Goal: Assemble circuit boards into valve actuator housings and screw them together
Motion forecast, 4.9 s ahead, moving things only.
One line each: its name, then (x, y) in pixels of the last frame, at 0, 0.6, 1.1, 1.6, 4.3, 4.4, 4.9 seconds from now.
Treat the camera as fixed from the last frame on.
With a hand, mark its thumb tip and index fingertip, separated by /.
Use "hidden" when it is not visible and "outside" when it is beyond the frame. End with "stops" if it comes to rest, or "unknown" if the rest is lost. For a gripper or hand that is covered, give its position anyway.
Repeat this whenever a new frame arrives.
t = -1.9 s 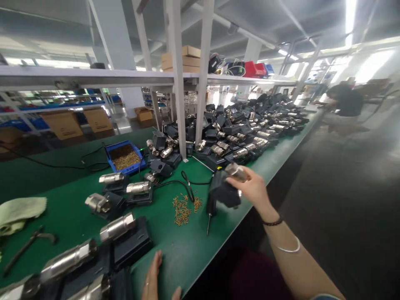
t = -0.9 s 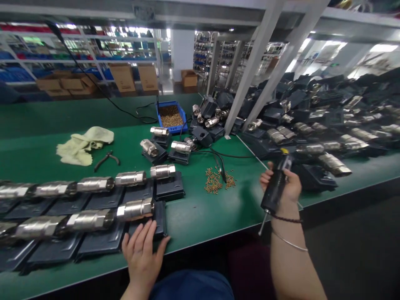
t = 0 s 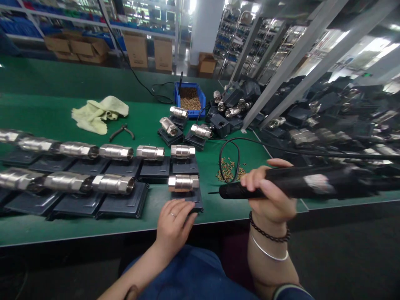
black electric screwdriver: (294, 183) (316, 225) (289, 191) (257, 176) hidden (213, 149) (190, 142)
dark actuator housing with steel valve: (185, 191) (185, 190) (185, 192) (186, 192) (204, 199) stops
left hand: (194, 212)/(196, 204) (214, 222)/(208, 222) (178, 198)/(172, 183) (177, 197)/(174, 182) (195, 215)/(180, 188) (201, 219)/(181, 183) (205, 220)/(182, 182)
right hand: (261, 181)/(272, 164) (364, 245)/(366, 202) (248, 202)/(251, 170) (221, 193)/(224, 172) unknown

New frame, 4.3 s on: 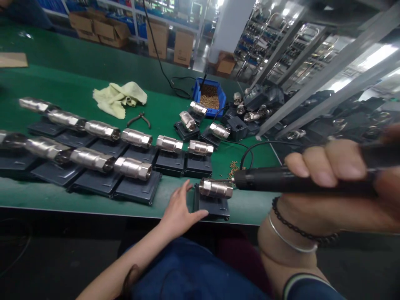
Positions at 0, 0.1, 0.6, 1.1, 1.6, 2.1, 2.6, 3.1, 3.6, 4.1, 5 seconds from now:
black electric screwdriver: hidden (296, 147) (228, 139) (223, 135) (275, 133) (288, 163) outside outside (311, 193) (327, 183) (334, 180)
dark actuator housing with steel valve: (214, 197) (214, 198) (215, 199) (215, 198) (209, 196) (214, 192) (225, 191) (225, 191) (217, 191) (211, 191) (205, 195)
left hand: (203, 211)/(191, 183) (208, 216)/(192, 179) (213, 218)/(194, 178) (211, 215)/(193, 176) (201, 208)/(192, 176) (206, 203)/(197, 178) (234, 219)/(233, 213) (225, 224)/(221, 214) unknown

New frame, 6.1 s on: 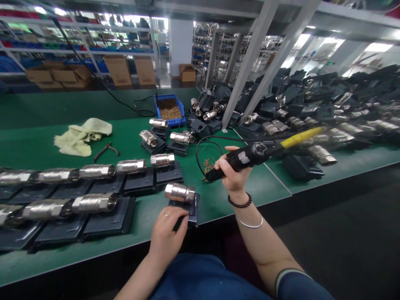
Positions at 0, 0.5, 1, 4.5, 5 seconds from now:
black electric screwdriver: (238, 160) (275, 164) (293, 199) (240, 169) (240, 169)
dark actuator housing with steel valve: (182, 203) (182, 202) (181, 201) (302, 155) (321, 154)
left hand: (186, 214)/(189, 217) (186, 212)/(191, 212) (203, 214)/(202, 214) unknown
right hand: (219, 159)/(226, 150) (249, 161)/(258, 148) (316, 203)/(308, 173) (283, 154)/(320, 150) (308, 158)/(325, 156)

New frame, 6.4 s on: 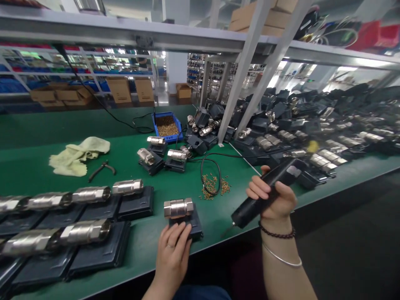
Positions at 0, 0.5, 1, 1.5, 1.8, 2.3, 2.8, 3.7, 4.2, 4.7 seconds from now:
black electric screwdriver: (267, 193) (255, 183) (275, 217) (261, 229) (252, 225) (229, 195) (242, 182) (242, 226) (205, 228) (141, 178)
left hand: (184, 237)/(190, 227) (185, 239)/(190, 230) (206, 232)/(202, 224) (205, 236)/(200, 243) (187, 239)/(177, 235) (189, 240)/(179, 209) (187, 239)/(179, 209) (193, 245)/(193, 239) (184, 244)/(180, 250) (185, 242)/(164, 209)
right hand: (273, 182)/(263, 169) (243, 178)/(249, 168) (316, 219)/(308, 188) (296, 243)/(285, 203) (257, 237)/(249, 202) (208, 213)/(209, 198) (236, 185)/(231, 172) (293, 227)/(272, 191) (244, 235)/(229, 197) (160, 163)/(167, 149)

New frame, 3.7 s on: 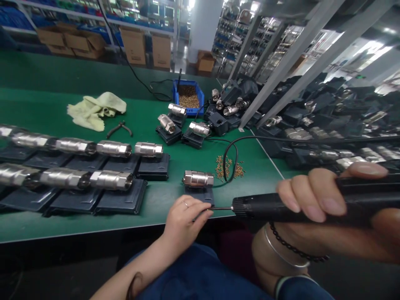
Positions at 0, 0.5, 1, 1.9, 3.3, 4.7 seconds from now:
black electric screwdriver: (319, 204) (283, 197) (234, 126) (192, 131) (315, 176) (282, 195)
left hand: (212, 211)/(211, 206) (203, 209)/(196, 213) (195, 207)/(178, 177) (201, 209)/(180, 173) (184, 200)/(177, 187) (194, 214)/(196, 216)
right hand: outside/(371, 174) (341, 212)/(316, 170) (223, 117)/(229, 103) (179, 129)/(182, 121) (298, 169)/(299, 157) (318, 200)/(297, 170)

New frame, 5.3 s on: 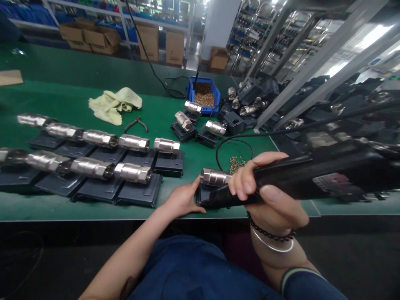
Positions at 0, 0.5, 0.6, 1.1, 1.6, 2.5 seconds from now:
black electric screwdriver: (300, 179) (271, 168) (260, 172) (320, 177) (353, 223) (367, 221)
dark actuator housing with steel valve: (214, 185) (209, 186) (205, 187) (211, 185) (217, 185) (217, 185)
left hand: (202, 213)/(200, 174) (205, 209)/(202, 179) (205, 202)/(201, 180) (200, 209)/(196, 181) (199, 206)/(214, 197) (213, 213)/(225, 196)
right hand: (264, 190)/(260, 163) (221, 186)/(225, 168) (211, 189)/(218, 177) (283, 200)/(272, 164) (375, 247)/(365, 204) outside

